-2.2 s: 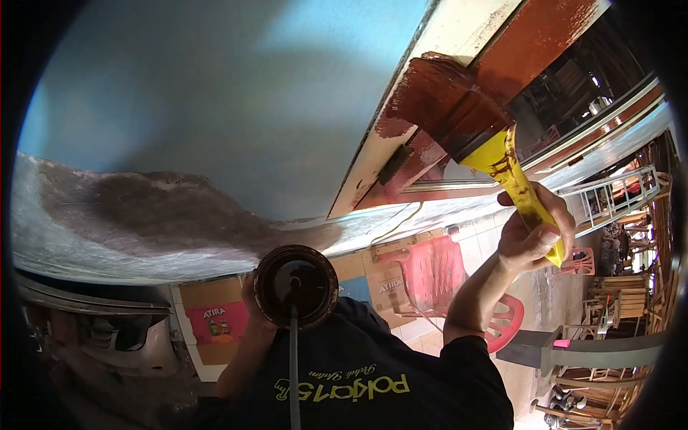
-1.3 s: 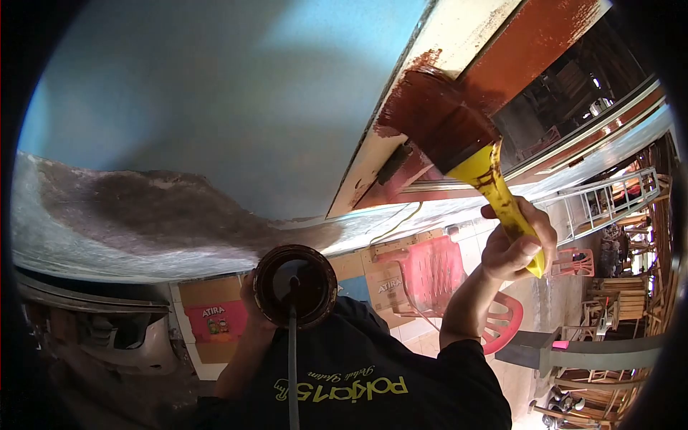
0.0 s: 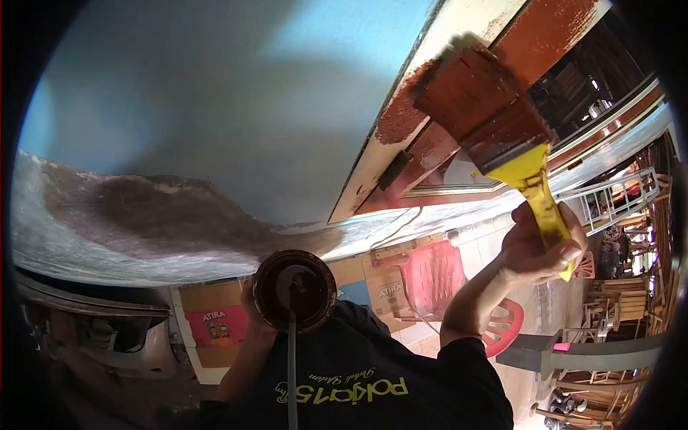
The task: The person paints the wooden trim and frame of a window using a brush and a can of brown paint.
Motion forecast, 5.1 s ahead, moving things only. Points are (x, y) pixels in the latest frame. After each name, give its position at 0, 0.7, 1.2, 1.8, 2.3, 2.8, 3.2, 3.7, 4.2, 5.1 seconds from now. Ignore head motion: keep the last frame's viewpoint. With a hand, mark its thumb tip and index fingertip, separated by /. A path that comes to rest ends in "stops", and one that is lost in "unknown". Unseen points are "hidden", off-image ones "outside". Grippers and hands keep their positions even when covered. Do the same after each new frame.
yellow-handled paintbrush: (514, 161) (500, 145) (483, 162) (458, 184) (468, 202) (456, 185) (465, 192) (460, 182) (464, 197) (487, 190)
right hand: (566, 247)/(557, 200) (564, 235)/(559, 185) (544, 235)/(542, 190) (507, 254)/(506, 215) (515, 267)/(512, 226) (505, 256)/(503, 217) (520, 257)/(513, 220) (513, 251)/(511, 211) (522, 256)/(509, 219) (531, 258)/(526, 225)

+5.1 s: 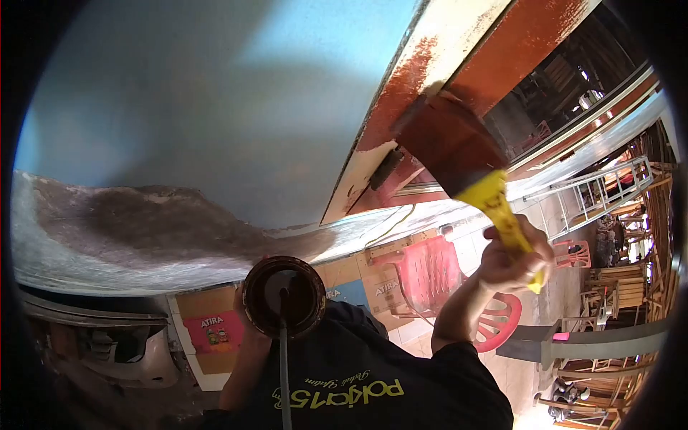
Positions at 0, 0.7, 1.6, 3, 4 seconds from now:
yellow-handled paintbrush: (479, 186) (474, 175) (509, 146) (487, 178) (428, 211)
right hand: (527, 253)/(520, 220) (526, 249)/(517, 218) (583, 239)/(562, 189) (528, 250)/(517, 227) (471, 274)/(470, 249)

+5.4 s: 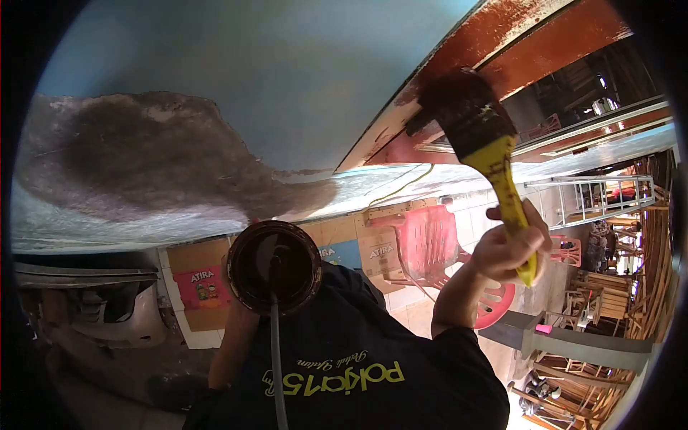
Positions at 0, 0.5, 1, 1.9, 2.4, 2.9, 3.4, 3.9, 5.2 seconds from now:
yellow-handled paintbrush: (487, 154) (466, 149) (475, 154) (479, 160) (482, 157) (483, 141) (499, 132) (519, 153) (518, 208)
open can of brown paint: (273, 268) (269, 270) (266, 272) (268, 268) (270, 267) (270, 267) (270, 266) (270, 265) (285, 261)
right hand: (533, 231)/(525, 205) (510, 218)/(508, 195) (517, 228)/(514, 199) (527, 239)/(524, 206) (525, 233)/(524, 204) (531, 222)/(530, 190) (549, 219)/(546, 186) (561, 231)/(547, 203) (569, 276)/(554, 236)

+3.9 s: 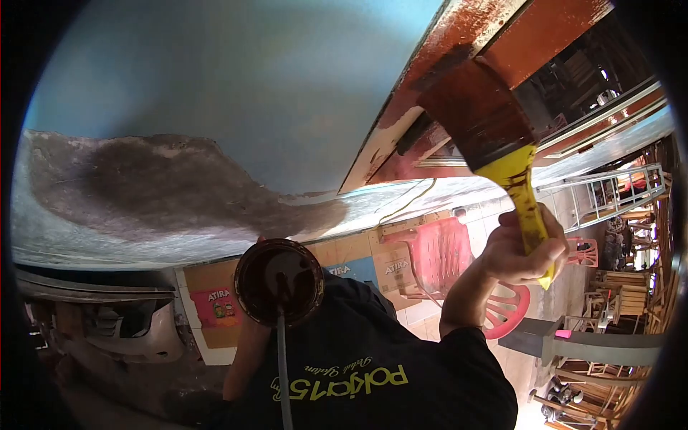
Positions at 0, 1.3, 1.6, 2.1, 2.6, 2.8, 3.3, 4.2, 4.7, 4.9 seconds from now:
yellow-handled paintbrush: (504, 162) (512, 216) (480, 270) (383, 297) (424, 214) (413, 203) (411, 187) (410, 209) (418, 194) (414, 207)
open can of brown paint: (278, 283) (295, 279) (312, 275) (321, 277) (311, 279) (305, 278) (303, 277) (293, 283) (284, 286) (280, 287)
left hand: (231, 272)/(261, 240) (252, 261)/(280, 239) (261, 259)/(290, 230) (262, 251)/(296, 225) (264, 253)/(291, 233) (262, 257)/(287, 232) (247, 251)/(278, 227) (257, 248)/(282, 229) (262, 260)/(282, 235) (270, 252)/(296, 237)
right hand: (552, 237)/(537, 210) (569, 281)/(551, 242) (539, 318)/(523, 282) (449, 340)/(434, 307) (460, 244)/(459, 226) (449, 240)/(449, 217) (437, 223)/(443, 211) (436, 250)/(440, 231) (428, 241)/(439, 231) (432, 254)/(436, 240)

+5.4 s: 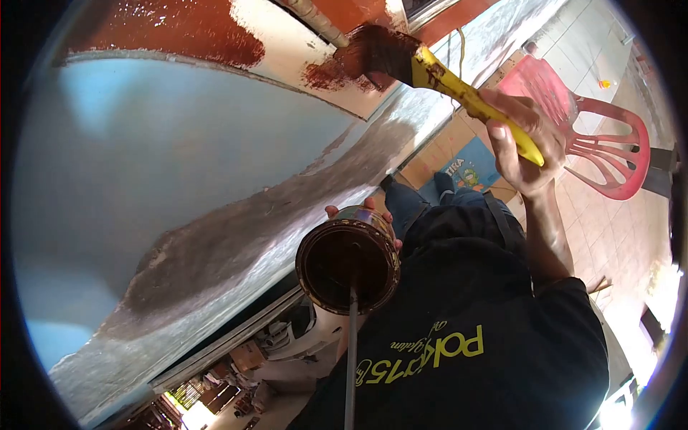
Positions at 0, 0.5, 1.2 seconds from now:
yellow-handled paintbrush: (429, 71) (426, 100) (423, 109)
left hand: (319, 218)/(358, 198) (321, 225)/(357, 207) (329, 222)/(372, 212)
right hand: (480, 126)/(487, 105) (475, 160)/(485, 138) (486, 149)/(493, 138)

